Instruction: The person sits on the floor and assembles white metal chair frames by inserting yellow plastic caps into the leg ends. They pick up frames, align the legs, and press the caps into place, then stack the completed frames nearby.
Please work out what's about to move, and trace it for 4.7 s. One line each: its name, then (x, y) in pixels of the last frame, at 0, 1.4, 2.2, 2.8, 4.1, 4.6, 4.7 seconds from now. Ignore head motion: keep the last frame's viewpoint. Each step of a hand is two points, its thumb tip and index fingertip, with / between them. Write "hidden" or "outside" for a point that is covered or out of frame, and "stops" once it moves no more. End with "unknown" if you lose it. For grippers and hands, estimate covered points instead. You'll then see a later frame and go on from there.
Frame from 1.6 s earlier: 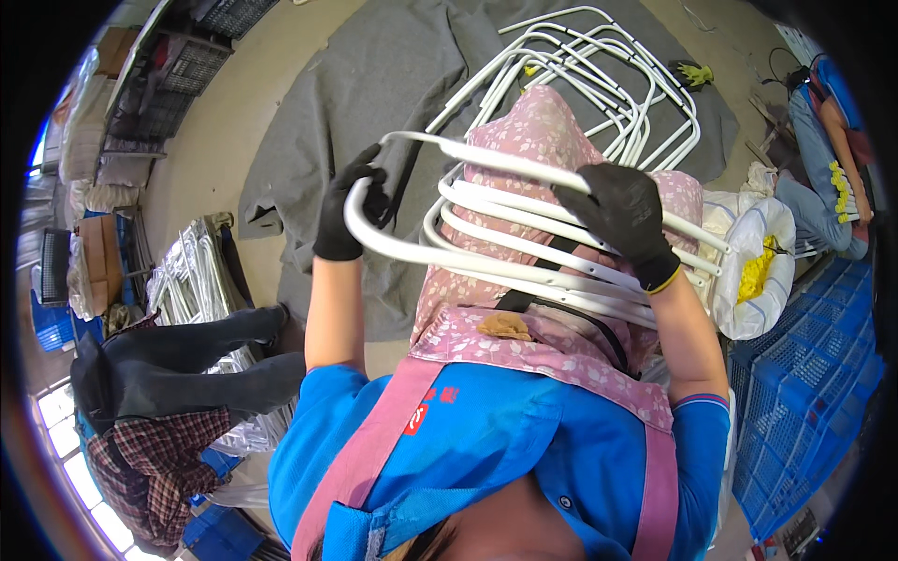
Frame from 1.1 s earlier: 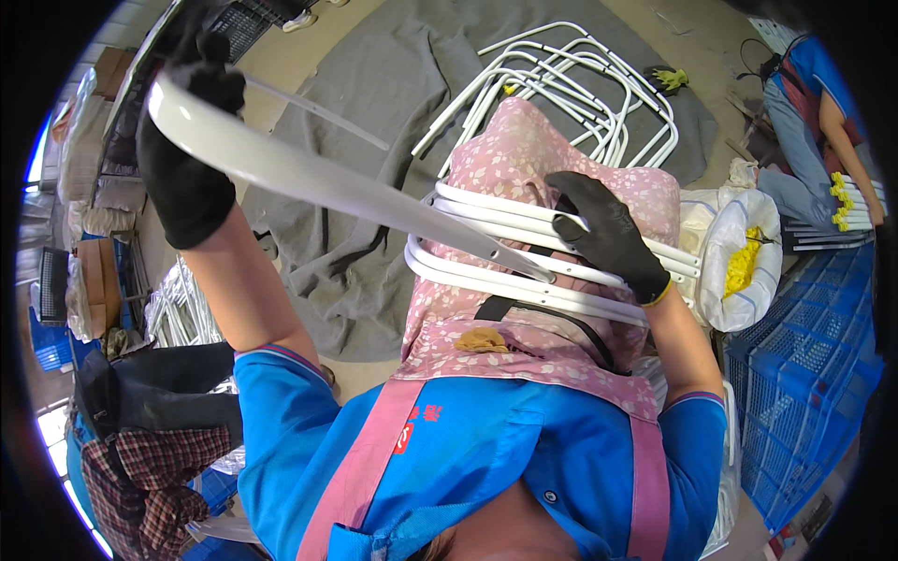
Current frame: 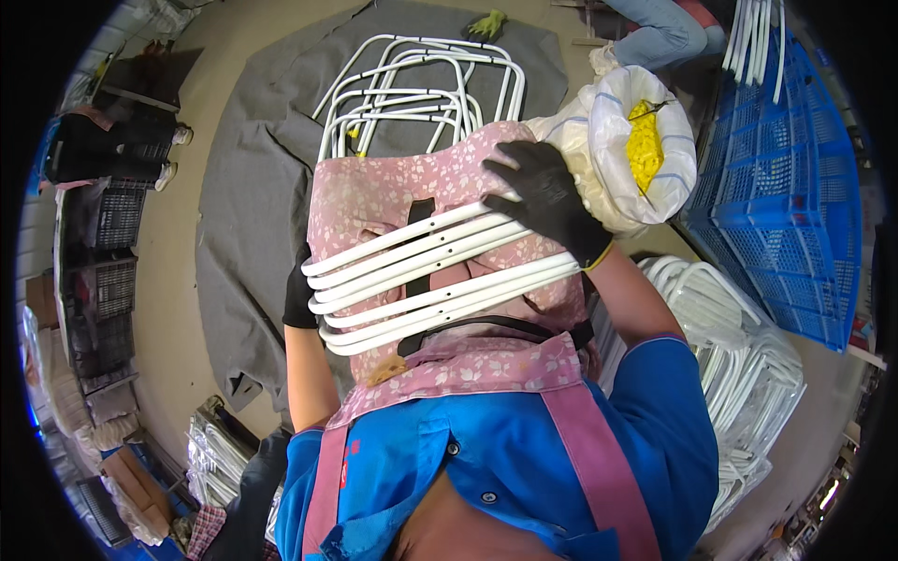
bundle of white U-shaped metal frames: (435, 276) (461, 257) (413, 254) (427, 261) (446, 254) stops
yellow plastic cap: hidden hidden hidden (619, 152) (566, 184) (553, 191) (554, 191)
left hand: (314, 251)/(330, 235) (476, 221)/(469, 191) (501, 220)/(488, 204) (502, 208)/(487, 198) (488, 225)/(479, 207) (499, 213)/(481, 211) (499, 214)/(480, 211)
right hand: (487, 200)/(493, 163) (601, 172)/(597, 169) (631, 181)/(640, 171) (613, 162)/(618, 146) (551, 184)/(534, 193) (533, 168)/(532, 199) (542, 188)/(533, 203)

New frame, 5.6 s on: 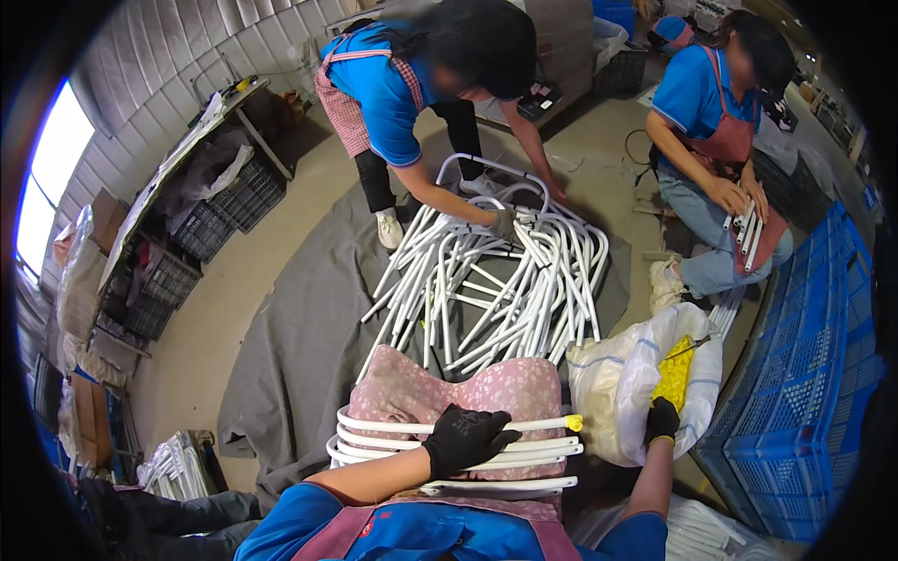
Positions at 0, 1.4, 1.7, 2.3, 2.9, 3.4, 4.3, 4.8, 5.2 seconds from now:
bundle of white U-shaped metal frames: (456, 452) (466, 454) (463, 450) (466, 454) (465, 455) (465, 457) (458, 460) (476, 456) (476, 451)
yellow plastic cap: hidden (665, 413) (613, 422) (579, 431) (571, 441) stops
left hand: (514, 437)/(499, 429) (511, 443)/(522, 429) (495, 449)/(504, 432) (505, 445)/(500, 427) (503, 451)/(500, 435) (510, 456)/(511, 439) (515, 457)/(510, 444) (507, 457)/(509, 440) (509, 456)/(518, 440)
right hand: (653, 405)/(653, 409) (651, 409)/(656, 402) (599, 427)/(607, 415) (573, 437)/(574, 421) (551, 442)/(542, 432) (555, 410)/(545, 450) (659, 410)/(660, 411) (636, 414)/(635, 415) (632, 420)/(634, 420)

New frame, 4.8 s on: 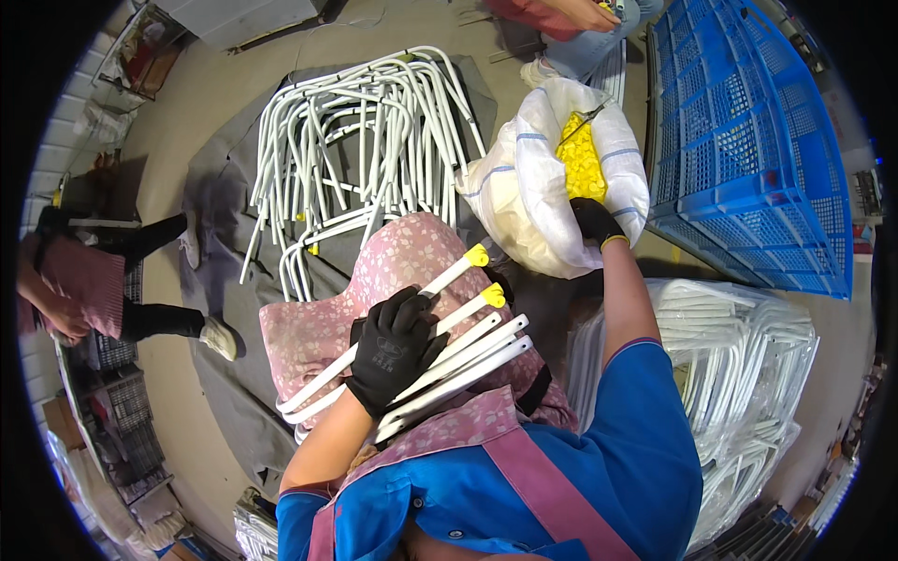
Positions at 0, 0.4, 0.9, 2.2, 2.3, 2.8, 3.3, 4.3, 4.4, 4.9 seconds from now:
yellow plastic cap: (494, 296) (494, 297) (480, 282) stops
yellow plastic cap: hidden hidden hidden (525, 279) (530, 277) (509, 307) (488, 337) (563, 298) (560, 287) (520, 283)
left hand: (442, 339)/(431, 321) (443, 336)/(439, 315) (441, 378)/(440, 347) (444, 353)/(436, 333) stops
right hand: (565, 214)/(565, 215) (565, 221)/(567, 220) (600, 186)/(597, 179) (521, 294)/(520, 270) (523, 294)/(522, 271) (521, 300)/(519, 278) (515, 321)/(494, 293) (562, 268)/(551, 260) (567, 266)/(548, 261) (519, 287)/(513, 265)

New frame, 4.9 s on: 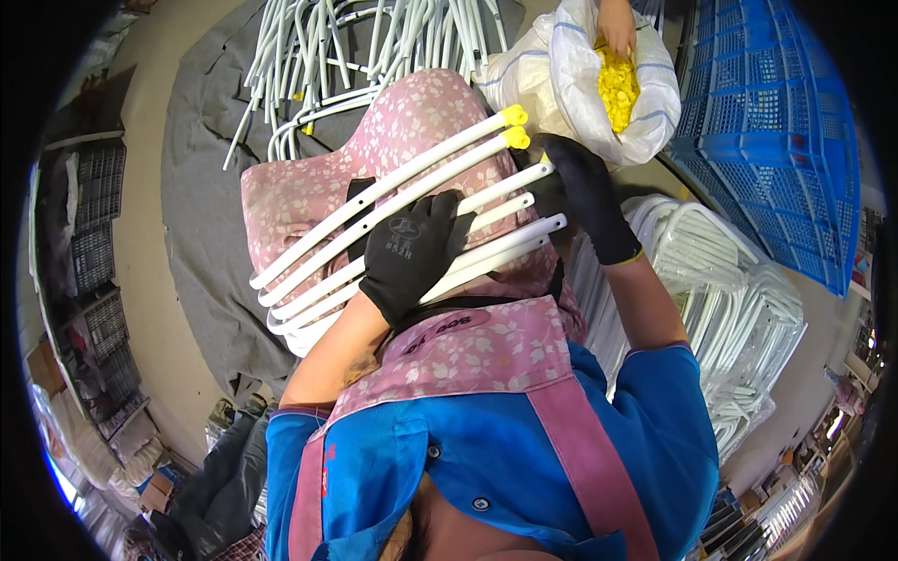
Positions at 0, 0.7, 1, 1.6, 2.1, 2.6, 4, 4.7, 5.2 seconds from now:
bundle of white U-shaped metal frames: (414, 236) (414, 236) (418, 226) (427, 205) (435, 190) (441, 187) (413, 199) stops
yellow plastic cap: (546, 161) (553, 178) (548, 178) (538, 179) stops
left hand: (464, 223)/(454, 202) (461, 232)/(452, 205) (446, 245)/(439, 218) (440, 222)/(430, 209) (445, 208)/(436, 196) (448, 207)/(443, 188) (462, 211)/(455, 193) (459, 214)/(456, 192) (448, 213)/(447, 197)
right hand: (545, 164)/(540, 141) (538, 208)/(526, 186) (515, 197)/(489, 214) (481, 164)/(483, 208) (495, 152)/(486, 187) (508, 140)/(494, 168) (531, 139)/(509, 165) (579, 112)/(573, 110) (599, 114)/(601, 114)

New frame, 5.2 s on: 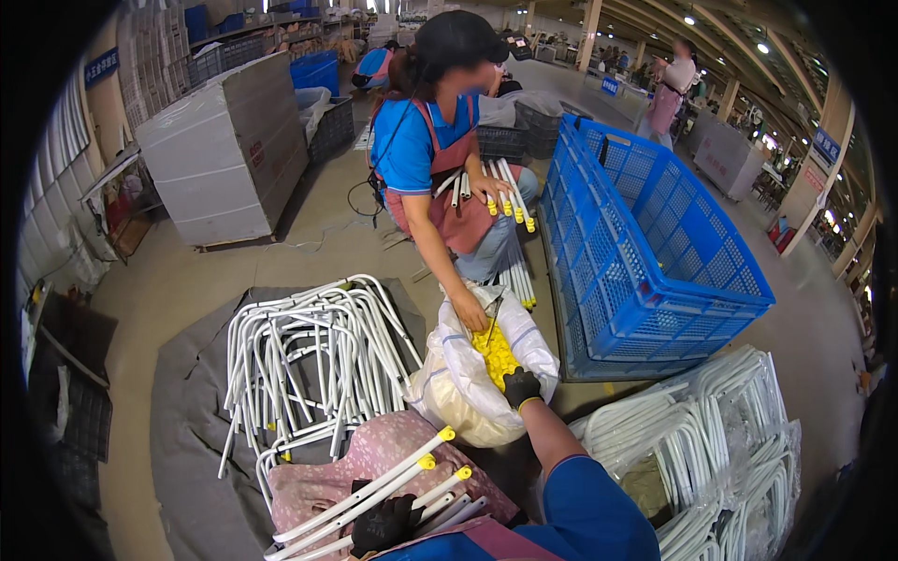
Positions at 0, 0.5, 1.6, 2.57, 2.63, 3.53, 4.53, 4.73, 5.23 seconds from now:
bundle of white U-shaped metal frames: (386, 508) (385, 507) (380, 506) (380, 518) (381, 518) (383, 521) (374, 524) (374, 524) (382, 519)
yellow plastic cap: hidden hidden (497, 410) (453, 500) (453, 500) (442, 499) (423, 535) (426, 526) (438, 498)
left hand: (416, 512)/(411, 502) (417, 514)/(410, 503) (417, 519)/(411, 507) (420, 525)/(413, 512) (418, 525)/(412, 513) (421, 532)/(409, 519) (391, 537)/(390, 526) (403, 533)/(399, 516) (425, 525)/(421, 511)
right hand: (507, 384)/(509, 382) (503, 387)/(505, 388) (493, 398)/(487, 400) (439, 491)/(433, 493) (437, 492)/(432, 493) (437, 493)/(420, 490) (400, 531)/(398, 534) (397, 522)/(390, 527) (508, 372)/(508, 373)

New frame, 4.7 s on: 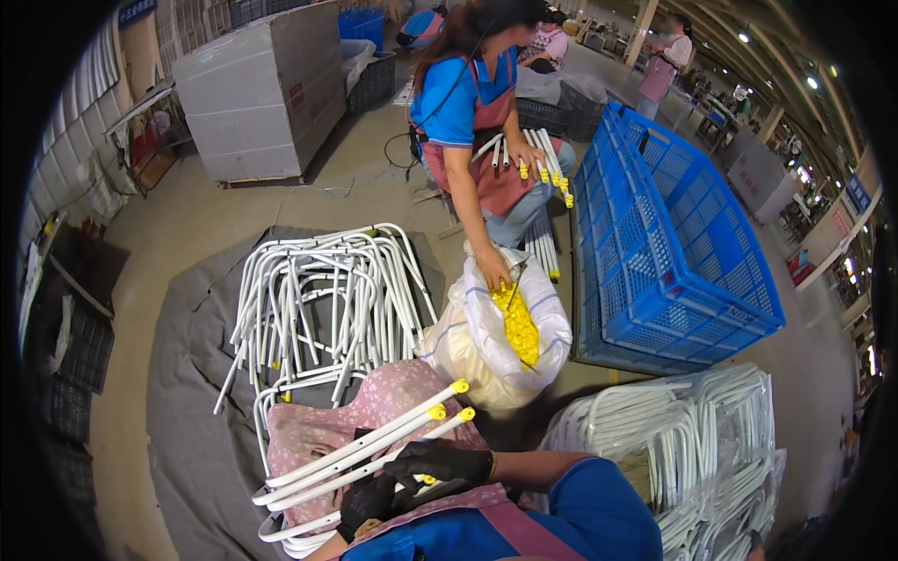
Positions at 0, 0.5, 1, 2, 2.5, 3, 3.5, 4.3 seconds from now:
yellow plastic cap: (427, 480) (442, 452) stops
yellow plastic cap: hidden hidden hidden (529, 385) (491, 423) (495, 434) (484, 457) hidden
left hand: (397, 486)/(395, 469) (421, 480)/(420, 465) (416, 482)/(420, 472) (427, 499)/(427, 477) (423, 487)/(421, 468) (426, 487)/(423, 469) (414, 507)/(407, 486) (420, 508)/(404, 497)
right hand: (396, 473)/(386, 478) (523, 339)/(522, 340) (517, 362)/(518, 362) (516, 386)/(514, 390) (500, 419)/(487, 415) (498, 444)/(485, 425) (477, 479)/(457, 464) (436, 480)/(459, 492)

